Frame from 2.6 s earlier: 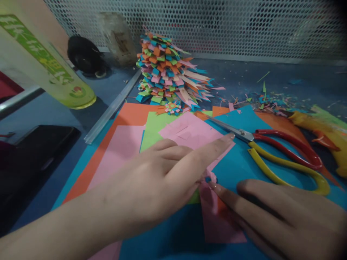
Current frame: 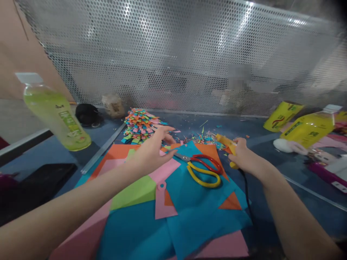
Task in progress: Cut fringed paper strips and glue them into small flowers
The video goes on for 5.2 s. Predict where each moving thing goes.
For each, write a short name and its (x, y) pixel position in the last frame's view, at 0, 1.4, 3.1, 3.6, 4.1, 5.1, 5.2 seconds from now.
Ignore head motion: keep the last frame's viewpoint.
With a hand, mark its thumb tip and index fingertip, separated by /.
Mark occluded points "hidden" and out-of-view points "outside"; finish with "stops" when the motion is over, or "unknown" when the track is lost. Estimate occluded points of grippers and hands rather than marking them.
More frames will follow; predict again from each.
small pink paper flower ring: (162, 186) (162, 186) (162, 186) (162, 186) (167, 182) (178, 175) (178, 175)
yellow hot glue gun: (230, 147) (239, 139) hidden hidden (232, 154) stops
left hand: (173, 150)/(174, 134) (201, 131)/(201, 122) (201, 138)/(209, 141) unknown
right hand: (225, 151)/(227, 148) (238, 144)/(246, 135) unknown

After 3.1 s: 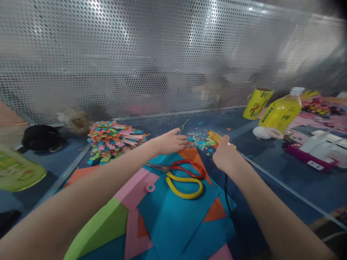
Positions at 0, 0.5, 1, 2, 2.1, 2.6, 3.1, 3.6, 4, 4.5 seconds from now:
small pink paper flower ring: (150, 188) (150, 188) (154, 189) (161, 190) (161, 190) (161, 191) (164, 195) (166, 200) (165, 197) (169, 197)

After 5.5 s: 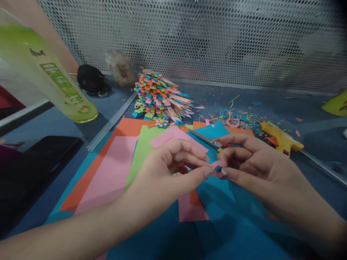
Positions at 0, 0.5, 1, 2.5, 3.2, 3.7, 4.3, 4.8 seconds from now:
small pink paper flower ring: (219, 169) (220, 170) (220, 171) (211, 168) (215, 174) (215, 171) (215, 172) (215, 170)
left hand: (216, 170)/(207, 163) (216, 171)/(207, 164) (215, 171)/(206, 166) (212, 167)/(196, 161) (218, 173)/(204, 165) (221, 170)/(204, 163) (218, 174)/(204, 166) (217, 167)/(202, 162)
right hand: (217, 166)/(218, 143) (220, 167)/(217, 143) (218, 167)/(216, 145) (227, 173)/(219, 161) (229, 173)/(216, 163) (234, 176)/(220, 161) (234, 175)/(219, 164) (233, 169)/(221, 160)

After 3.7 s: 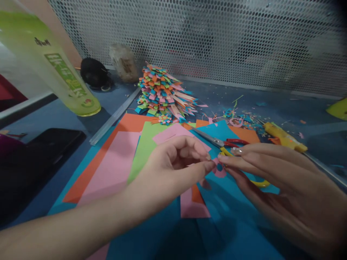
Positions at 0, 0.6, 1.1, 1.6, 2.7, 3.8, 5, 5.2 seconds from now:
left hand: (226, 167)/(208, 160) (223, 171)/(209, 162) (222, 165)/(207, 159) (225, 168)/(207, 161) (223, 169)/(207, 164) (217, 164)/(211, 153) (220, 169)/(212, 154) (224, 171)/(216, 157)
right hand: (237, 174)/(224, 159) (237, 173)/(223, 162) (237, 167)/(226, 158) (234, 167)/(221, 159) unknown

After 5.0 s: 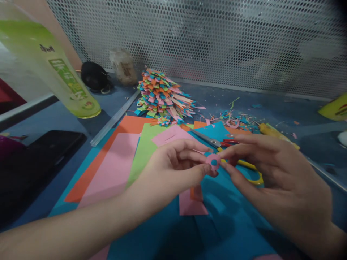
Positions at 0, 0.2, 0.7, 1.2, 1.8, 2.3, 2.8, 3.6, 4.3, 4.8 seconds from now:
small pink paper flower ring: (214, 162) (213, 163) (214, 161) (216, 165) (216, 165) (215, 167) (217, 167) (216, 166) (215, 167) (216, 171)
left hand: (216, 167)/(208, 154) (220, 169)/(212, 156) (219, 165)/(213, 150) (219, 169)/(212, 146) (217, 169)/(212, 148) (215, 171)/(211, 148) (220, 170)/(215, 151) (216, 170)/(213, 147) stops
right hand: (227, 165)/(231, 139) (225, 165)/(227, 140) (228, 167)/(215, 158) (229, 172)/(215, 159) (229, 164)/(218, 159) (231, 171)/(218, 166) (237, 171)/(225, 169) (232, 171)/(216, 160) (237, 184)/(219, 168) (230, 170)/(225, 165)

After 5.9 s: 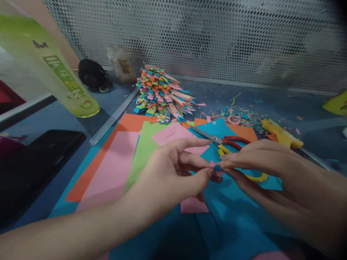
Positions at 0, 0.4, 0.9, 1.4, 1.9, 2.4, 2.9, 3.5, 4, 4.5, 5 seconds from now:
small pink paper flower ring: (217, 169) (218, 170) (218, 165) (214, 161) (211, 159) (202, 146) (195, 138) (213, 150) (217, 154) (221, 161) (224, 162)
left hand: (219, 171)/(212, 144) (219, 172)/(215, 142) (219, 168)/(216, 144) (215, 162)/(208, 144) (215, 161)/(206, 145) (211, 147)/(198, 138) (204, 140)/(192, 132) (216, 154)/(207, 142) (214, 157)/(203, 139) (214, 167)/(205, 141) (221, 166)/(210, 145)
right hand: (233, 168)/(222, 166) (235, 168)/(225, 168) (238, 144)/(225, 142) (221, 160)/(211, 162) (228, 150)/(217, 152) (244, 121)/(243, 136) (210, 155)/(201, 155) (230, 167)/(228, 176) (236, 172)/(230, 180) (242, 170)/(229, 176) unknown

